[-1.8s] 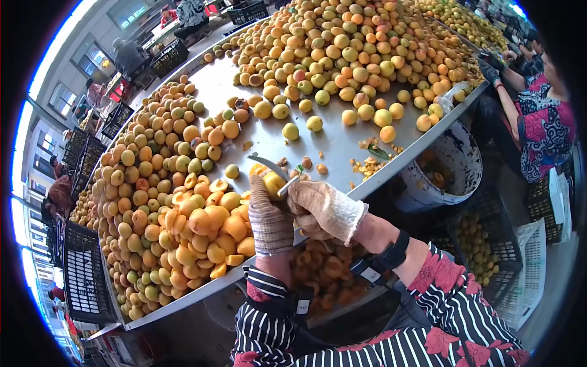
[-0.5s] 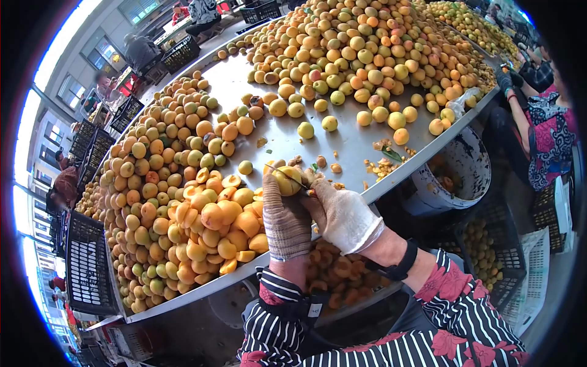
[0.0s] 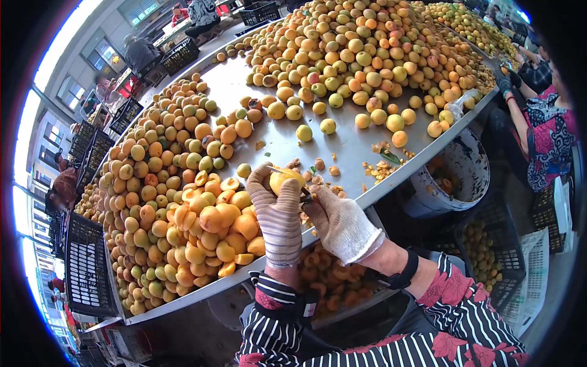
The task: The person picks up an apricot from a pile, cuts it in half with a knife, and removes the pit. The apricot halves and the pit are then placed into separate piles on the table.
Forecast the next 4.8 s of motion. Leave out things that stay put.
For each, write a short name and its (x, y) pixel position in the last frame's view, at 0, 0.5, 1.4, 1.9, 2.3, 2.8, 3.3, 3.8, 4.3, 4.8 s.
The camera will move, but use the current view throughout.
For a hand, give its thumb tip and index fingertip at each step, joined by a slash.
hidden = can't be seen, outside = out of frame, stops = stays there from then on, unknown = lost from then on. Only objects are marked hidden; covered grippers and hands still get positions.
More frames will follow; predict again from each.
curved knife with red handle: (304, 191) (307, 197) (308, 197) (310, 202) (309, 205) (312, 199) (337, 173) (320, 192) (308, 205) (319, 181)
yellow apricot: (285, 182) (287, 188) (283, 192) (286, 190) (284, 192) (268, 187) hidden hidden hidden hidden
left hand: (294, 178)/(275, 161) (276, 188)/(282, 161) (295, 192)/(267, 159) (283, 191)/(274, 159) (278, 189)/(266, 161) (264, 181)/(260, 167) (333, 200)/(323, 169) (295, 182)/(311, 165) (291, 187)/(316, 170) (292, 187)/(307, 172)
right hand: (307, 207)/(313, 203) (310, 212)/(312, 197) (311, 216)/(314, 210) (313, 217)/(318, 206) (310, 220)/(313, 212) (316, 214)/(318, 206) (327, 180)/(328, 177) (308, 194)/(321, 187) (306, 206)/(321, 200) (314, 190)/(325, 182)

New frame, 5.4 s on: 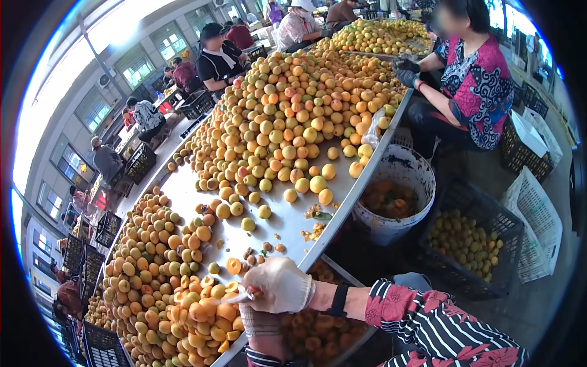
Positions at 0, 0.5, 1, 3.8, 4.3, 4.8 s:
curved knife with red handle: (248, 294) (244, 261) (240, 268) (290, 209) (280, 231) (276, 233)
left hand: (238, 273)/(256, 262) (244, 276)/(246, 275) (234, 278)/(249, 263) (253, 275)/(254, 260) (249, 278)/(253, 263) (255, 281)/(252, 264)
right hand: (248, 297)/(254, 286) (240, 274)/(251, 267) (241, 277)/(242, 264) (267, 211)/(276, 241) (257, 223)/(270, 250) (253, 238)/(252, 250)

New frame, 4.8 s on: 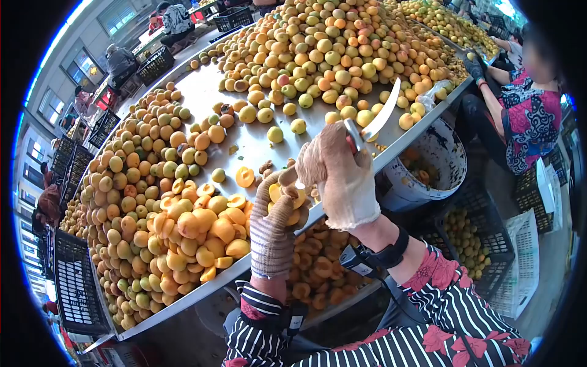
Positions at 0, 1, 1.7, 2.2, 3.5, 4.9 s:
curved knife with red handle: (356, 138) (353, 142) (340, 151) (320, 172) (279, 185) (298, 148)
yellow apricot: (286, 202) (289, 197) (284, 193) (280, 190) (263, 196) (253, 204)
left hand: (291, 196)/(286, 175) (284, 185)/(285, 168) (287, 186)/(276, 176) (287, 189)/(276, 174) (255, 192)/(265, 186) (249, 197)/(255, 177)
right hand: (324, 134)/(312, 152) (323, 137)/(319, 140) (311, 144)/(310, 147) (334, 135)/(325, 152) (271, 205)/(274, 186) (279, 150)/(278, 156)

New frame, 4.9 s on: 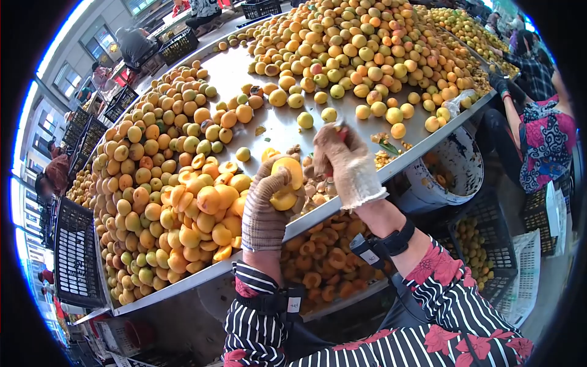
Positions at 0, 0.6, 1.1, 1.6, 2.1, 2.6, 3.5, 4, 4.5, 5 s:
curved knife with red handle: (339, 131) (377, 126) (354, 140) (346, 159) (349, 152) (377, 144) (379, 147) (352, 136) (357, 125) (370, 118)
yellow apricot: (285, 183) (303, 192) (309, 202) (318, 187) (315, 175) (285, 183) hidden hidden hidden hidden
orange apricot: (244, 114) (244, 114) (244, 114) (244, 114) (244, 114) (244, 114) (244, 114) (244, 114) (240, 101) (300, 107)
left hand: (283, 174)/(289, 156) (296, 174)/(306, 156) (312, 180)/(313, 161) (311, 171)/(319, 154) (310, 172)/(310, 155) (272, 160)/(282, 164) (180, 201)/(165, 188) (214, 131)/(211, 130) (250, 108)/(244, 102) (304, 129)/(287, 98)
right hand: (321, 130)/(318, 137) (349, 119)/(345, 145) (323, 140)/(321, 146) (359, 120)/(353, 143) (362, 119)/(353, 134) (386, 108)/(382, 131) (386, 115)/(382, 138) (340, 131)/(338, 139) (346, 129)/(343, 135) (370, 126)/(356, 133)

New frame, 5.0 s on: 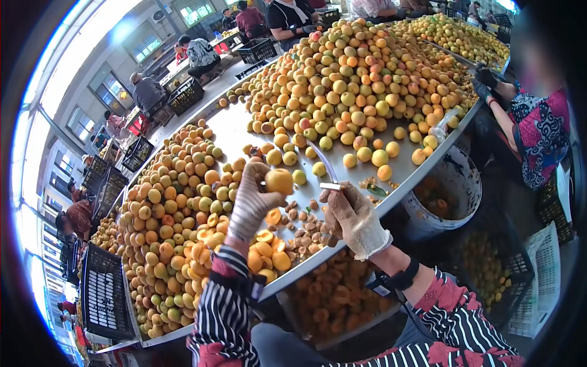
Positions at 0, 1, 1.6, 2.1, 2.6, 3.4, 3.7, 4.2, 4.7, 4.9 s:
curved knife with red handle: (334, 186) (308, 219) (300, 220) (299, 226) (303, 228) (307, 237) stops
orange apricot: (279, 183) (290, 223) (282, 224) (278, 221) (283, 222) (284, 230) stops
left hand: (286, 198)/(270, 172) (285, 226)/(291, 208) (279, 223)/(282, 207) (258, 221)/(277, 208) (263, 222)/(284, 209) (274, 234)/(281, 210) (273, 236)/(274, 208) (269, 231)/(285, 208) (278, 234)/(281, 208) (274, 232)/(278, 205)
right hand: (333, 194)/(324, 200) (309, 229)/(315, 225) (299, 228)/(298, 235) (300, 237)/(302, 228) (304, 238)/(305, 225) (307, 249)/(308, 235) (306, 250)/(307, 237) stops

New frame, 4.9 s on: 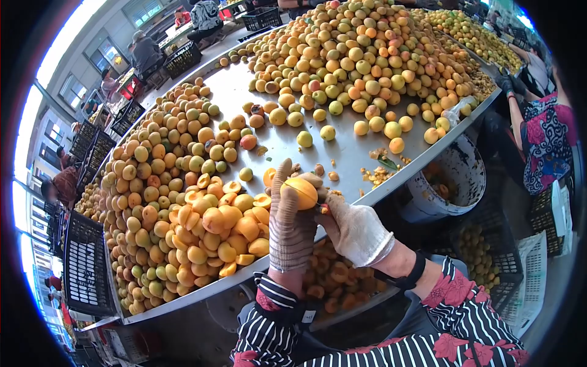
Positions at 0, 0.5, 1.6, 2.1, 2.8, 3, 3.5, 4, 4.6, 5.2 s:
curved knife with red handle: (320, 206) (318, 208) (326, 178) (321, 158) (321, 167) (323, 168) (369, 139) (356, 155) (351, 172) (357, 173)
orange apricot: (299, 194) (296, 193) hidden (305, 194) (304, 205) (303, 206) (302, 200) (309, 201) (313, 195) (299, 201)
left hand: (287, 191)/(289, 162) (299, 196)/(285, 164) (306, 182)/(321, 173) (299, 190)/(303, 186) (292, 190)/(305, 175) (290, 196)/(308, 180) (296, 193)/(301, 180) (310, 190)/(309, 174) (318, 194)/(311, 175) (295, 191)/(302, 183)
right hand: (319, 218)/(323, 206) (320, 217)/(324, 211) (311, 182)/(317, 182) (316, 163)/(315, 170) (308, 177)/(304, 174) (307, 177)/(300, 176) (350, 143)/(342, 146) (330, 158)/(330, 165) (350, 147)/(348, 158) (318, 195)/(309, 185)

